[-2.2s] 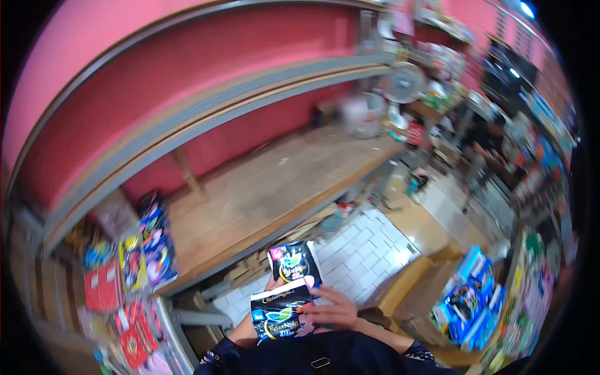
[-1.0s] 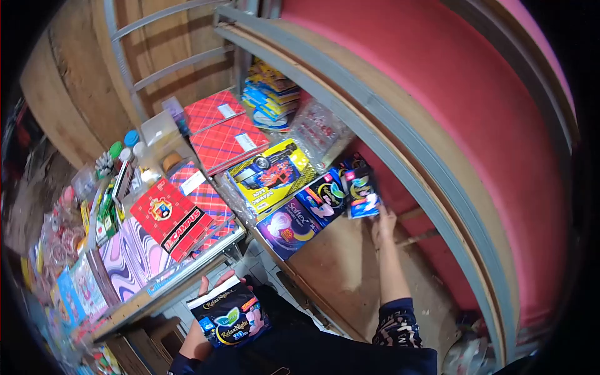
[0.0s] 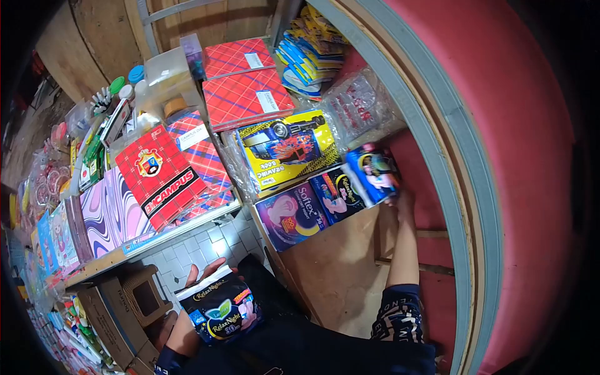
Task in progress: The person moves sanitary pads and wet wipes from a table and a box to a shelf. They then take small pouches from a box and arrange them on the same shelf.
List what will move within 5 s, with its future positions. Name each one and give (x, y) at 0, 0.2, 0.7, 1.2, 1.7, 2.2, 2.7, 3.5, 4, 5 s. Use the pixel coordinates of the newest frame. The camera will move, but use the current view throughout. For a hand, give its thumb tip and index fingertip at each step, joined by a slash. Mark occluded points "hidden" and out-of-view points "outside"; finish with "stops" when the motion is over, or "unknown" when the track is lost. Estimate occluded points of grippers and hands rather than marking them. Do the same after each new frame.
black sanitary pad pack with pink corner: (373, 174) (352, 202) (365, 187) (393, 161) (400, 166) stops
black and blue Relax Night pad pack: (220, 307) (226, 304) (223, 303) (222, 303) (245, 276) (303, 232) (374, 169) (372, 177) (381, 177) (381, 177)
left hand: (189, 263)/(223, 260) (195, 259)/(231, 256) (191, 259)/(226, 255) (188, 263)/(221, 257) (221, 232)/(259, 232) (233, 238)/(260, 238) (194, 266)/(219, 258) (191, 277)/(215, 269) (255, 308)/(270, 316) outside
right hand: (398, 177)/(390, 183) (391, 180)/(386, 180) (361, 203)/(381, 179) (388, 177)/(400, 153) (283, 314)/(263, 278) (307, 265)/(331, 228) (369, 183)/(390, 163) (368, 208)/(398, 187) (302, 362)/(321, 361) outside

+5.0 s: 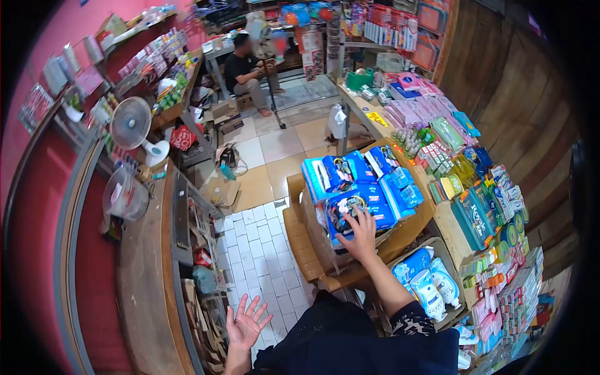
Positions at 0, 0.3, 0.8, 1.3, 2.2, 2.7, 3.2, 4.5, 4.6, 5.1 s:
black and blue Relax Night pad pack: (348, 212) (348, 206) (312, 228) (288, 239) (205, 354) outside outside outside outside outside
black and blue Relax Night pad pack: (337, 172) (337, 172) (337, 172) (340, 169) (193, 296) outside outside outside stops
left hand: (228, 306)/(247, 295) (247, 263)/(265, 257) (296, 238)/(299, 236) (276, 246)/(283, 247) (208, 369)/(209, 360) outside outside outside stops
right hand: (338, 238)/(345, 216) (339, 223)/(347, 208) (321, 254)/(313, 232) (331, 180)/(347, 165) (215, 310)/(195, 301) outside outside outside outside outside

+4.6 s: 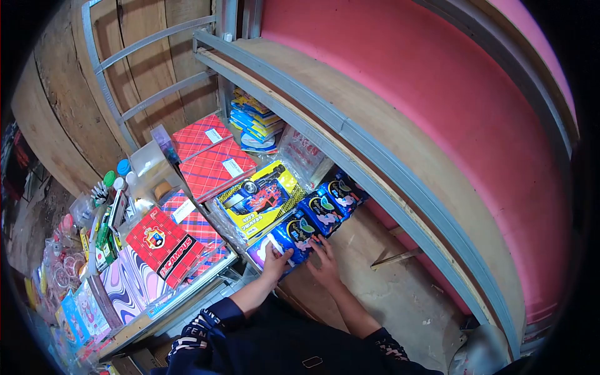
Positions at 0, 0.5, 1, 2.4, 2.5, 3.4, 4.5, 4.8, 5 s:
black and blue Relax Night pad pack: hidden hidden hidden hidden hidden hidden outside outside (296, 341)
small light blue pouch: hidden hidden hidden hidden hidden hidden hidden outside (354, 369)
left hand: (291, 250)/(279, 241) (293, 250)/(277, 240) (259, 273)/(262, 264) outside outside unknown
right hand: (306, 261)/(310, 241) (322, 291)/(332, 272) (297, 374)/(315, 369) unknown

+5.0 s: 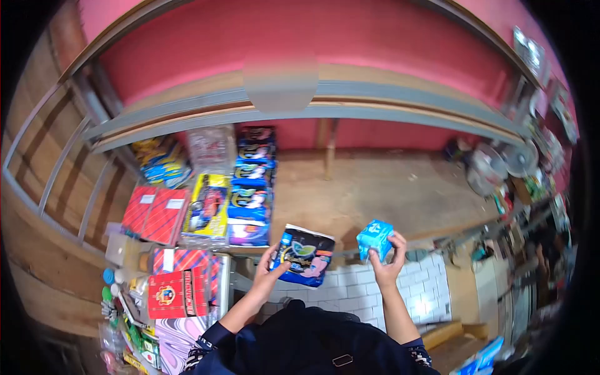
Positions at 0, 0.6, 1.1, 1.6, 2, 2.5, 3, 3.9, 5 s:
black and blue Relax Night pad pack: (304, 255) (241, 230) (227, 247) (232, 246) (253, 215) (251, 147) (245, 132) stops
small light blue pouch: (376, 240) (264, 232) (273, 231) (278, 233) (279, 250) (270, 172) (262, 139) (234, 158) (217, 219)
left hand: (288, 264)/(279, 243) (229, 230)/(225, 228) (213, 252)/(211, 243) (218, 252)/(214, 242) (249, 228)/(231, 216) (245, 189)/(223, 178) (215, 248)/(197, 244) (224, 255)/(207, 247) (225, 223)/(219, 217)
right hand: (372, 251)/(389, 238) (265, 238)/(267, 216) (275, 233)/(271, 213) (283, 237)/(274, 219) (281, 255)/(276, 219) (270, 167)/(273, 149) (256, 130)/(256, 123) (243, 167)/(235, 133) (239, 232)/(221, 199)

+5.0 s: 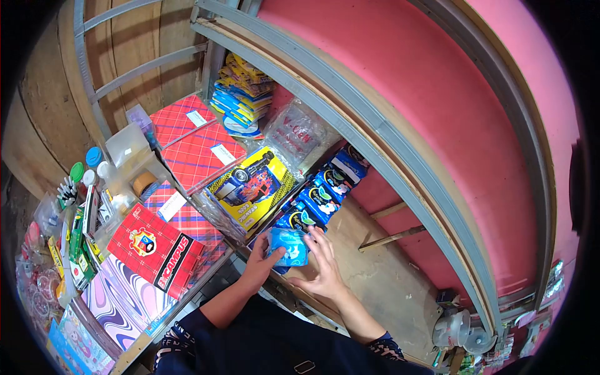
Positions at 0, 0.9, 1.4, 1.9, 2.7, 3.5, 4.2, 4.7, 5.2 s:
small light blue pouch: (287, 247) (343, 182) (335, 176) (338, 181) stops
left hand: (283, 249)/(275, 230) (297, 269)/(281, 237) (276, 276)/(264, 246) (278, 302)/(282, 281) outside outside outside outside outside
right hand: (293, 273)/(309, 235) (340, 195)/(363, 165) (334, 191)/(350, 163) (337, 249)/(358, 231) unknown

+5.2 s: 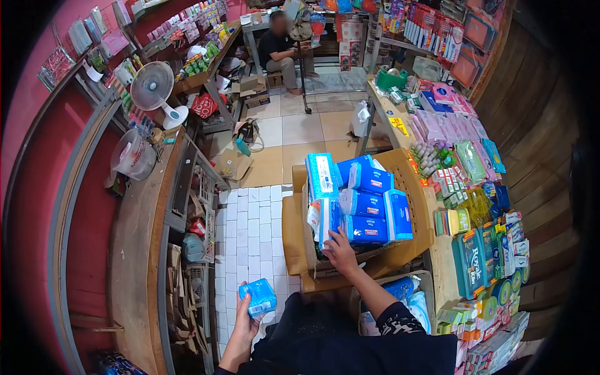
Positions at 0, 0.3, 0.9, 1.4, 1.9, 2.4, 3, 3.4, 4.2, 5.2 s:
small light blue pouch: (258, 297) (258, 299) (230, 324) (201, 346) (181, 360) outside outside outside hidden hidden
long blue wet wipes pack: (329, 223) (327, 227) (329, 228) (329, 227) (317, 238) (164, 335) (152, 369) (153, 369) outside outside
left hand: (246, 294)/(245, 284) (245, 295)/(245, 284) (221, 318)/(226, 307) (201, 336)/(207, 323) (187, 351)/(194, 336) outside/(164, 354) (142, 371)/(145, 363) outside outside outside
right hand: (325, 252)/(326, 244) (326, 248)/(328, 240) (344, 237)/(347, 234) (340, 245)/(344, 238) (340, 255)/(340, 249) (168, 325)/(164, 325) (144, 370)/(145, 362) (145, 374)/(150, 364) outside outside

